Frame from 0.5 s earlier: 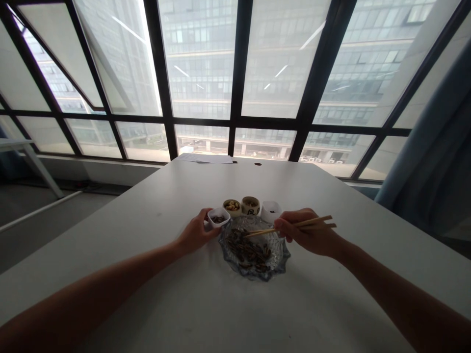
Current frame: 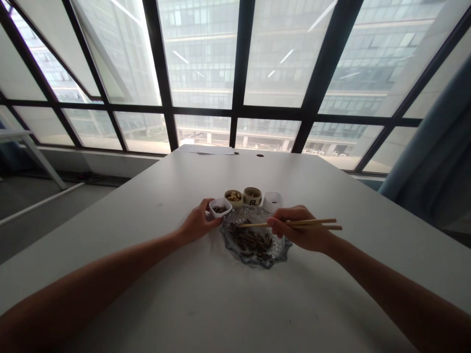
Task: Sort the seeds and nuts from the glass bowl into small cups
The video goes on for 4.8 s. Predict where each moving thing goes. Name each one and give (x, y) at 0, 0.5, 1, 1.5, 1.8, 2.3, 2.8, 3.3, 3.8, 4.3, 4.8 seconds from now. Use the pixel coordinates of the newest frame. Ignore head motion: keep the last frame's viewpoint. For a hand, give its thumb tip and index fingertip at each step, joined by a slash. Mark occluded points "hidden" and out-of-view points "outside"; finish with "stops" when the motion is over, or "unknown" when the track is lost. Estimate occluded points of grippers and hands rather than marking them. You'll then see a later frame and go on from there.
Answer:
pair of wooden chopsticks: (291, 225) (306, 216) (292, 223) (303, 218) (294, 221) (289, 224) (294, 222) (290, 226) (292, 226) (292, 221) (297, 217)
right hand: (269, 221)/(275, 232) (283, 211)/(287, 228) (272, 217)/(276, 234) (279, 211)/(283, 228) (273, 216)/(280, 233) (270, 221)/(275, 234) (273, 221)/(276, 232) (271, 223)/(278, 237) (270, 221)/(278, 237) (273, 218)/(279, 232) (280, 210)/(283, 226)

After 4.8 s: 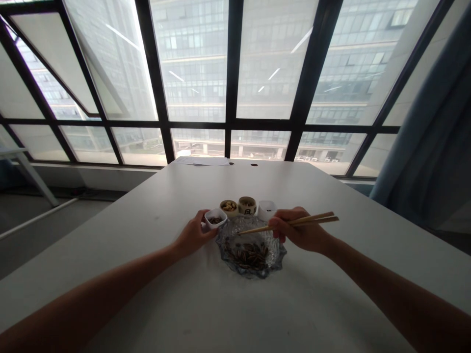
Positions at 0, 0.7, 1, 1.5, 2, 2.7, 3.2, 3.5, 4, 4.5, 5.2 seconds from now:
pair of wooden chopsticks: (288, 225) (307, 203) (299, 213) (281, 227) (279, 232) (278, 233) (286, 223) (288, 228) (291, 222) (294, 223) (296, 221)
right hand: (271, 218)/(276, 234) (291, 193)/(294, 208) (283, 203)/(282, 218) (264, 221)/(269, 235) (265, 220)/(267, 237) (264, 219)/(266, 237) (270, 215)/(272, 233) (269, 220)/(273, 237) (272, 215)/(276, 232) (276, 214)/(284, 232) (276, 213)/(287, 231)

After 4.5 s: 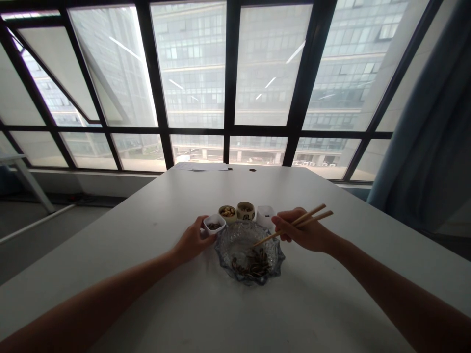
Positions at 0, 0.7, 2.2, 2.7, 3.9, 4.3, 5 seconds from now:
pair of wooden chopsticks: (291, 227) (293, 225) (292, 234) (293, 232) (287, 231) (292, 230) (284, 215)
right hand: (273, 219)/(281, 237) (273, 217)/(284, 236) (274, 227)/(285, 244) (272, 231)/(283, 245) (269, 222)/(279, 239) (274, 222)/(286, 239) (277, 199)/(277, 217)

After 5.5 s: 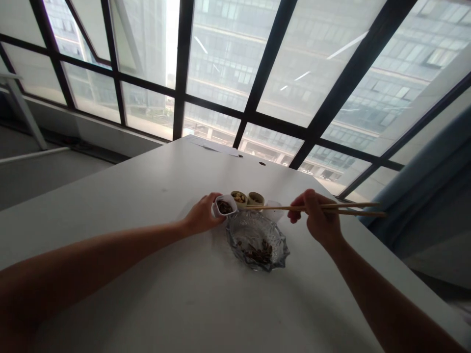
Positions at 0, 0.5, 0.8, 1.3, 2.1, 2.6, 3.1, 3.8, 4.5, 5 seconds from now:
pair of wooden chopsticks: (315, 208) (326, 241) (327, 247) (334, 235) (351, 222) (312, 248) (315, 259) (311, 251) stops
small white square cup: (225, 207) (225, 207) (225, 207) (219, 199) stops
left hand: (223, 217)/(223, 198) (225, 217)/(222, 198) (225, 217)/(223, 198) (223, 205)/(214, 191) (217, 206)/(211, 185) (234, 230)/(230, 215) (240, 237)/(238, 217) (238, 236)/(233, 212) (240, 232)/(234, 213) (240, 232)/(232, 212)
right hand: (299, 193)/(290, 210) (304, 228)/(305, 246) (302, 237)/(308, 255) (319, 221)/(313, 237) (344, 206)/(327, 217) (294, 238)/(290, 251) (293, 253)/(287, 259) (292, 243)/(289, 250) (289, 243)/(286, 251) (293, 243)/(288, 249)

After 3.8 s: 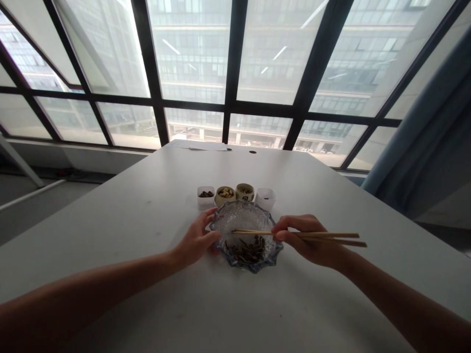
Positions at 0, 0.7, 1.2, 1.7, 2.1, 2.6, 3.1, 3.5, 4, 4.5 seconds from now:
pair of wooden chopsticks: (299, 235) (299, 236) (301, 235) (289, 234) (295, 231) (287, 253) (293, 226) (291, 233) (291, 236) (294, 237)
left hand: (223, 234)/(219, 209) (225, 230)/(220, 210) (224, 229)/(219, 210) (225, 230)/(220, 210) (226, 230)/(220, 211) (226, 247)/(233, 232) (219, 229)/(220, 211) (221, 229)/(224, 212) stops
right hand: (277, 231)/(277, 239) (274, 231)/(275, 240) (277, 230)/(276, 237) (270, 229)/(270, 238) (270, 225)/(276, 232) (265, 257)/(270, 256) (273, 216)/(281, 229) (272, 223)/(281, 237) (268, 234)/(277, 239) (272, 227)/(289, 241)

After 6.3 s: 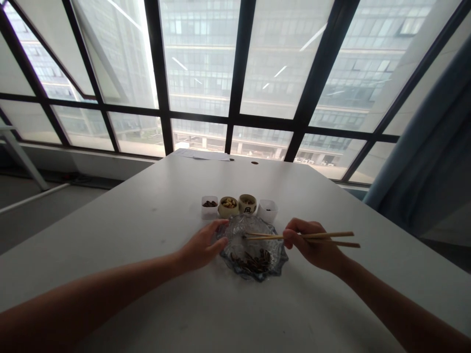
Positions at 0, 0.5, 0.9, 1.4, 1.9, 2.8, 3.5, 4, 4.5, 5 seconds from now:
pair of wooden chopsticks: (302, 237) (306, 240) (320, 218) (333, 226) (307, 241) (300, 245) (299, 244) (292, 251) (293, 247) (304, 240)
right hand: (284, 231)/(291, 246) (286, 232)/(293, 248) (305, 207)/(308, 218) (319, 209)/(312, 229) (288, 233)/(296, 252) (287, 232)/(289, 251) (291, 229)/(290, 248) (278, 244)/(281, 258) (279, 239)/(283, 255) (289, 230)/(290, 247)

